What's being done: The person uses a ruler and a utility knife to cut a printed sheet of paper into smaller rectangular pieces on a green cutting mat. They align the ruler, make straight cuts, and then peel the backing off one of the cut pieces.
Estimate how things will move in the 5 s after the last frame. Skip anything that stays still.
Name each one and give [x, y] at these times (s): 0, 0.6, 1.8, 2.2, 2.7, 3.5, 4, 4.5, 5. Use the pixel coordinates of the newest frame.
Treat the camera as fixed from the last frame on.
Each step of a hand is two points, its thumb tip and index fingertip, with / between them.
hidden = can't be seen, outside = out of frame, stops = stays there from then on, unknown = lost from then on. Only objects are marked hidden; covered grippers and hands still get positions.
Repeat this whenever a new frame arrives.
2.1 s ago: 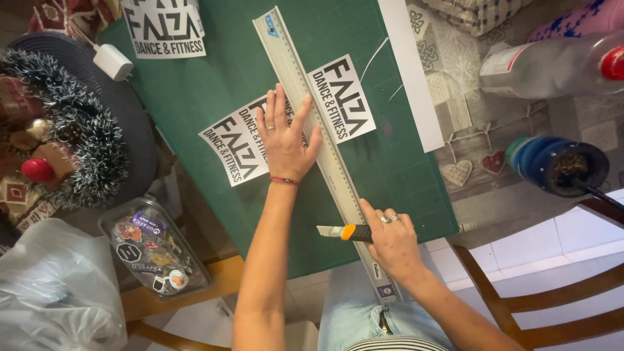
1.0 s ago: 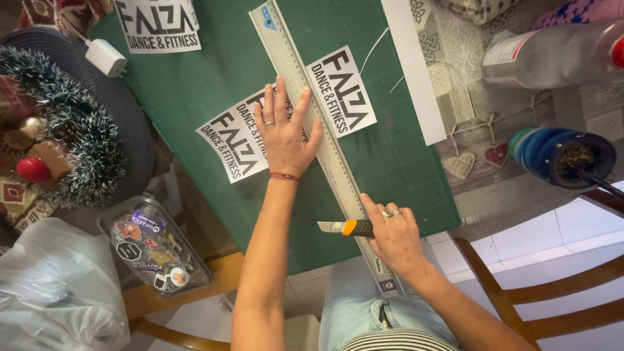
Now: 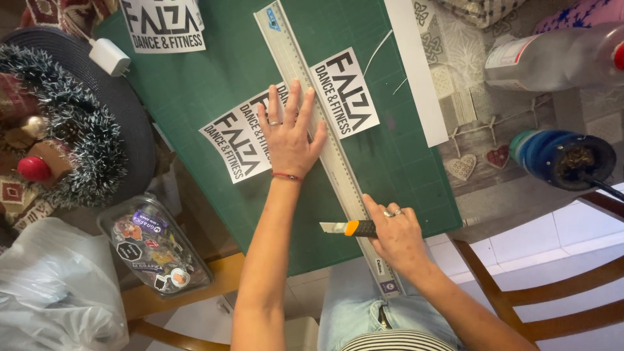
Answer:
long silver metal ruler: [330, 151] [329, 152] [330, 154] [331, 156] [333, 155] [334, 160] stops
orange and black utility knife: [358, 228] [357, 229] [357, 229] [365, 221] [324, 98] [369, 188] [356, 40] [351, 112] [348, 180]
cut FAIZA logo sticker: hidden hidden hidden hidden hidden [357, 100] [362, 91] [142, 31] [161, 37]
left hand: [322, 121]/[313, 89] [322, 121]/[314, 89] [331, 149]/[314, 93] [331, 149]/[313, 94] [331, 137]/[314, 90] [329, 138]/[314, 90] [320, 147]/[282, 115] [309, 150]/[274, 123] [297, 140]/[264, 122]
right hand: [375, 233]/[366, 197] [374, 234]/[365, 198] [374, 234]/[365, 198] [371, 233]/[367, 195] [329, 120]/[329, 82] [375, 208]/[372, 174] [371, 64]/[372, 45] [194, 35]/[161, 10] [341, 188]/[342, 164]

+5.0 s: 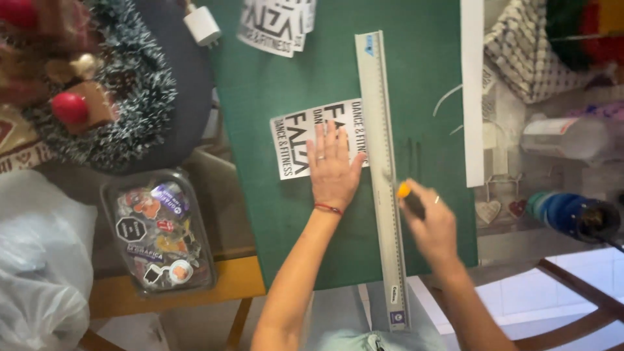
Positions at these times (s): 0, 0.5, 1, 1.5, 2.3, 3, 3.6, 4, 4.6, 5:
orange and black utility knife: [409, 197] [394, 231] [382, 245] [382, 250] stops
printed FAIZA logo sheet: [327, 137] [357, 129] [353, 129] [344, 130] [338, 130] stops
left hand: [366, 151]/[343, 126] [374, 132]/[372, 108] [367, 141]/[377, 108] [370, 141]/[386, 113] [385, 137]/[385, 110] stops
right hand: [399, 204]/[406, 182] [401, 241]/[405, 210] [394, 254]/[397, 224] [393, 259]/[401, 225] stops

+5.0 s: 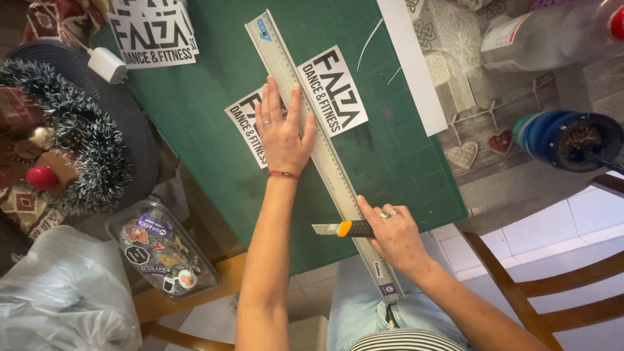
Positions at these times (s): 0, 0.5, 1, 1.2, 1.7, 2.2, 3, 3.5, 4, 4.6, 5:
orange and black utility knife: [351, 228] [351, 228] [350, 228] [350, 229] [350, 230] [320, 99] [358, 188] [309, 51] [335, 133] [359, 209] [357, 222]
printed FAIZA logo sheet: [296, 107] [298, 107] [295, 110] [295, 110] [295, 110] [295, 110] [295, 110] [289, 109] [295, 110] [297, 110] [322, 85]
cut FAIZA logo sticker: hidden hidden hidden hidden hidden hidden [339, 97] [347, 89] [267, 69] [158, 42] [158, 42]
left hand: [312, 114]/[298, 85] [314, 115]/[299, 85] [317, 122]/[298, 85] [319, 125]/[298, 85] [324, 139]/[298, 85] [325, 143]/[299, 85] [323, 145]/[298, 84] [300, 146]/[270, 120] [284, 148]/[254, 126] [267, 141]/[254, 124] [282, 116]/[271, 95]
right hand: [370, 232]/[359, 198] [371, 232]/[359, 198] [370, 232]/[358, 199] [369, 232]/[358, 199] [370, 235]/[358, 200] [330, 128]/[327, 91] [367, 209]/[361, 177] [341, 67]/[317, 42] unknown

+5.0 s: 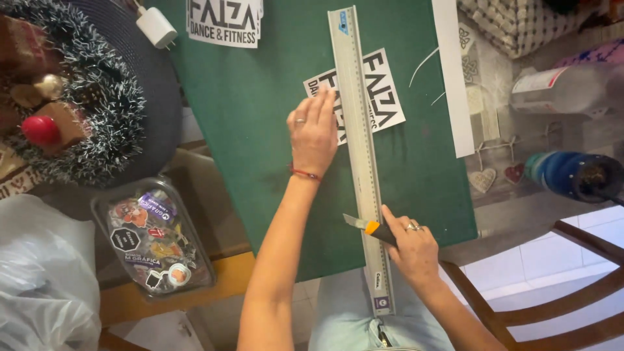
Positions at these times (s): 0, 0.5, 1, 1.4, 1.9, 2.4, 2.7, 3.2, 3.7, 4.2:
long silver metal ruler: [363, 163] [354, 174] [361, 171] stops
right hand: [387, 241]/[385, 210] [392, 248]/[385, 214] [397, 249]/[396, 214] stops

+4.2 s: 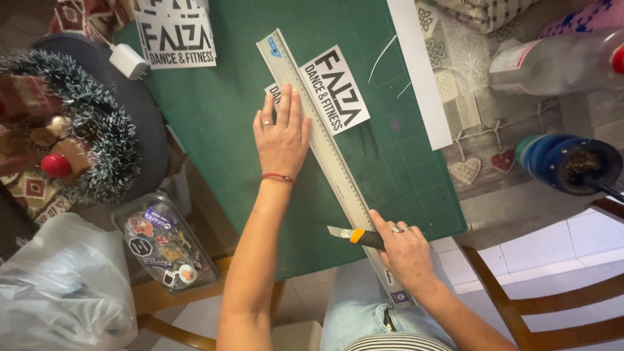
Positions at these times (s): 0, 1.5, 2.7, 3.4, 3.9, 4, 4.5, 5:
left hand: [307, 115]/[295, 89] [328, 139]/[296, 88] stops

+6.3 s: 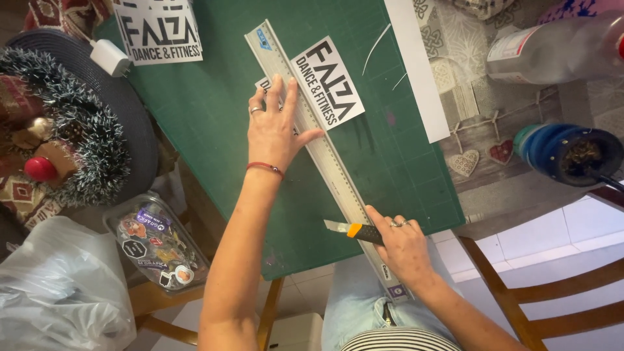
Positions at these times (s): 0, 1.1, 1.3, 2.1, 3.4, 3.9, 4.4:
long silver metal ruler: [328, 163] [330, 163] [332, 164] [335, 164] [358, 180] [300, 201] [290, 198]
orange and black utility knife: [361, 232] [378, 198] [344, 139] [340, 165] [479, 254] [395, 233] [367, 106]
right hand: [379, 241]/[369, 209] [380, 222]/[385, 195] [352, 166]/[351, 134] [352, 189]/[336, 158] [474, 271]/[468, 253] [419, 248]/[407, 227] [351, 116]/[355, 96]

